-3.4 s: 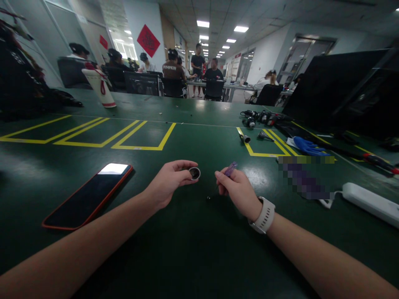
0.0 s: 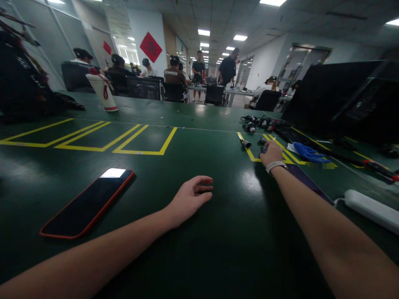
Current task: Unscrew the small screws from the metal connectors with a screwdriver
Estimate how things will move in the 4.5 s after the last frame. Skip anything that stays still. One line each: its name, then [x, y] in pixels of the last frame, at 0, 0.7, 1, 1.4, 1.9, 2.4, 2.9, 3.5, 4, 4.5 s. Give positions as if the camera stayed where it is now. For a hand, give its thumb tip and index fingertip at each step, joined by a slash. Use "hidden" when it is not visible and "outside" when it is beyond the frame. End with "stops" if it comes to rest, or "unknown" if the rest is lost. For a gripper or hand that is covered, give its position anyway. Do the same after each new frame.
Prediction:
purple-handled screwdriver: [272, 145] [247, 140] [243, 140] [219, 171] [221, 190] [227, 188] [230, 186] [233, 190] [235, 188] [234, 193]
round metal connector: [263, 148] [259, 144] [257, 142] [252, 138] stops
round metal connector: [246, 143] [242, 143] [240, 144] [210, 180] [206, 198] [209, 192] [211, 187] [197, 173] [198, 173] [201, 177]
left hand: [212, 195]/[213, 180] [212, 195]/[214, 182] [212, 195]/[214, 183] [211, 193]/[211, 177] [211, 208]/[218, 195] [204, 196]/[214, 190] [201, 191]/[213, 188] [196, 171]/[194, 163] [197, 173]/[198, 164] [203, 179]/[201, 167]
right hand: [264, 153]/[263, 147] [241, 147]/[241, 143] [236, 144]/[238, 141] [214, 179]/[214, 172] [213, 203]/[214, 191] [218, 201]/[218, 187] [223, 190]/[217, 184] [222, 186]/[221, 196] [224, 183]/[224, 196] [224, 193]/[217, 190]

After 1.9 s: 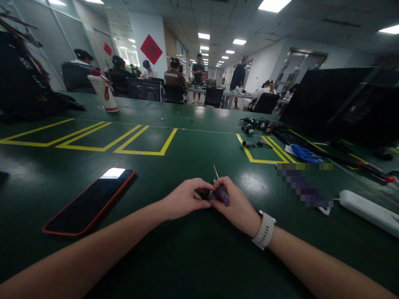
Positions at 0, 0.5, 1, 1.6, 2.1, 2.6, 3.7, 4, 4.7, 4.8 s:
purple-handled screwdriver: [221, 189] [227, 187] [229, 185] [233, 189] [234, 187] [233, 191] [223, 210] [237, 189] stops
round metal connector: [208, 194] [210, 189] [212, 184] [199, 171] [200, 172] [203, 175] stops
left hand: [211, 207]/[218, 194] [204, 195]/[214, 190] [202, 190]/[213, 188] [196, 171]/[195, 163] [198, 172]/[198, 164] [204, 179]/[201, 167] [202, 181]/[200, 174] [200, 177]/[198, 171] [198, 177]/[199, 168] [198, 177]/[199, 168]
right hand: [213, 202]/[214, 190] [218, 200]/[218, 187] [223, 189]/[217, 184] [222, 185]/[221, 195] [223, 183]/[224, 195] [224, 191]/[217, 188] [214, 208]/[206, 203] [228, 184]/[224, 194] stops

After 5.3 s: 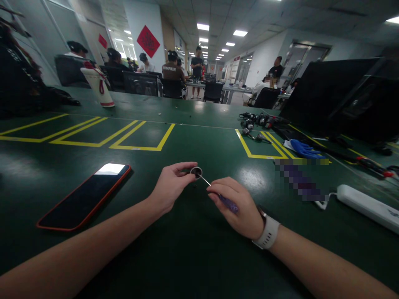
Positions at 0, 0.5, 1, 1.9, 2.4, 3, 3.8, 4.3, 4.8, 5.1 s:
purple-handled screwdriver: [223, 198] [219, 202] [220, 204] [218, 206] [218, 205] [223, 185] [223, 181] [225, 182] [223, 190] [222, 195]
right hand: [212, 197]/[205, 193] [209, 198]/[204, 194] [208, 200]/[203, 196] [208, 201]/[202, 198] [207, 201]/[201, 197] [212, 186]/[205, 181] [216, 179]/[211, 176] [216, 180]/[210, 175] [213, 189]/[205, 184] [213, 192]/[202, 188]

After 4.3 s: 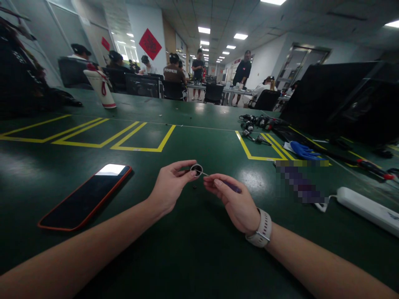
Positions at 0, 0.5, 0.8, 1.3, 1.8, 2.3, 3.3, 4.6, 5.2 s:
purple-handled screwdriver: [224, 184] [223, 192] [221, 196] [221, 198] [224, 190] [225, 190] [226, 192] [220, 202] [219, 203]
left hand: [198, 172]/[197, 161] [198, 173]/[196, 161] [198, 174]/[197, 162] [199, 174]/[198, 164] [197, 179]/[200, 166] [195, 183]/[206, 173] [200, 178]/[200, 164] [197, 178]/[200, 170] [198, 177]/[200, 171]
right hand: [215, 181]/[210, 177] [213, 190]/[204, 185] [212, 194]/[202, 189] [211, 195]/[200, 188] [215, 188]/[206, 186] [215, 188]/[208, 189] [215, 191]/[214, 189] [210, 202]/[206, 200] [211, 202]/[206, 200]

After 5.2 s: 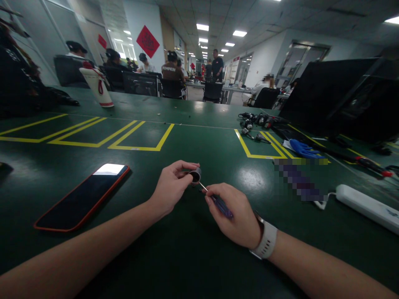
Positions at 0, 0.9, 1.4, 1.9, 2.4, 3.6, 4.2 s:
purple-handled screwdriver: [218, 202] [226, 190] [231, 182] [228, 183] [233, 178] [218, 200] [221, 192]
round metal connector: [195, 174] [192, 174] [193, 172] [159, 146] [185, 165] [194, 177] [188, 171]
left hand: [197, 177]/[198, 170] [195, 175]/[196, 165] [196, 173]/[196, 162] [162, 147]/[150, 133] [187, 169]/[185, 157] [199, 176]/[198, 168] [193, 171]/[191, 163]
right hand: [210, 201]/[205, 199] [219, 191]/[218, 194] [224, 183]/[225, 184] [220, 182]/[222, 183] [226, 176]/[226, 177] [211, 201]/[206, 199] [211, 193]/[210, 194]

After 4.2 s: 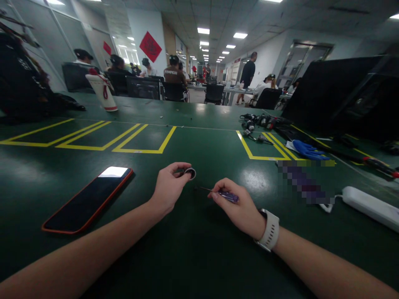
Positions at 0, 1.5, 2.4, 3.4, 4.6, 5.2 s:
purple-handled screwdriver: [223, 194] [233, 187] [223, 195] [221, 202] [226, 173] [234, 161]
round metal connector: [190, 174] [179, 162] [198, 178] [197, 179] [217, 170] [225, 160]
left hand: [195, 174]/[193, 165] [182, 164]/[180, 155] [201, 178]/[202, 168] [199, 178]/[203, 171] [213, 193]/[216, 175] [212, 194]/[218, 187]
right hand: [213, 195]/[212, 197] [225, 188]/[225, 191] [215, 196]/[210, 194] [214, 202]/[208, 200] [222, 177]/[219, 174] [230, 166]/[228, 162]

